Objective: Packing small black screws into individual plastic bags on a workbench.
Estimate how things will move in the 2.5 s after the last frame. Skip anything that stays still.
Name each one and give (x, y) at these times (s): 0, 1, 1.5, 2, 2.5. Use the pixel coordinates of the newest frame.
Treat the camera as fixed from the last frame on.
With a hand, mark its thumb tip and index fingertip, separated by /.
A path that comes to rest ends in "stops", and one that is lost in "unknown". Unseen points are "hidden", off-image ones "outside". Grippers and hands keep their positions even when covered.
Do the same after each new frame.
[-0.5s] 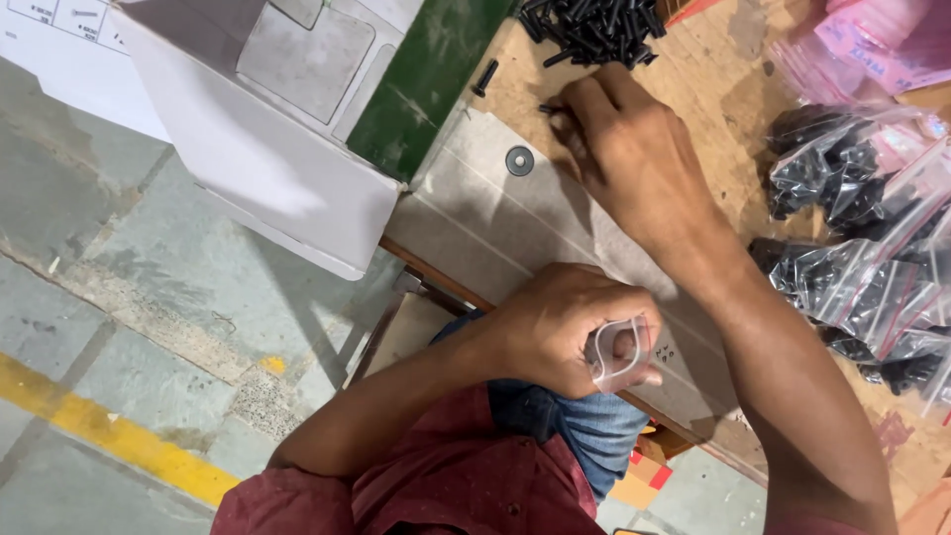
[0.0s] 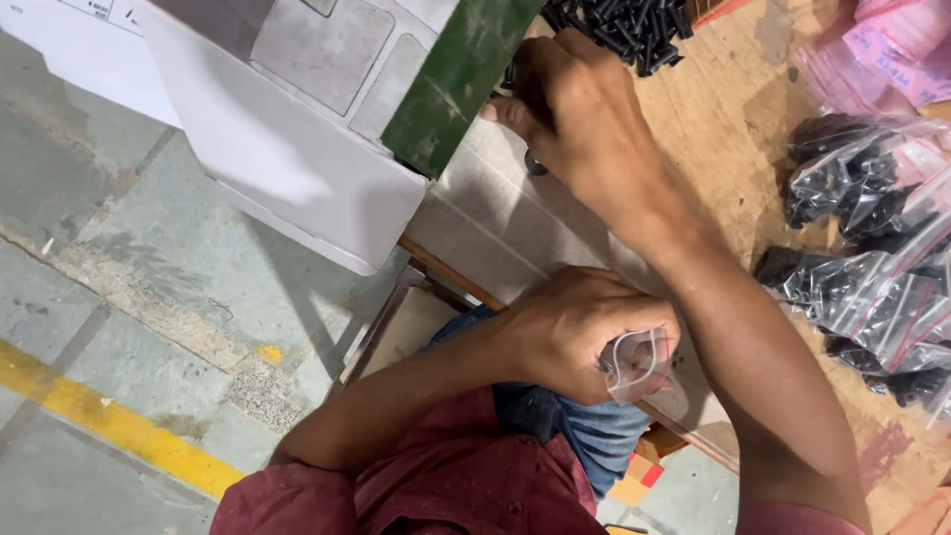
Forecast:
small clear zip bag: (636, 364) (632, 349) (621, 339) (640, 349) (644, 357)
small black screw: (507, 80) (682, 210) hidden hidden hidden
left hand: (654, 379)/(661, 351) (667, 388)/(656, 344) (658, 366)/(658, 320) (686, 386)/(662, 343) (684, 394)/(670, 351)
right hand: (494, 101)/(514, 78) (688, 224)/(680, 199) (699, 379)/(653, 330) (712, 117)/(723, 87) (658, 65)/(670, 23)

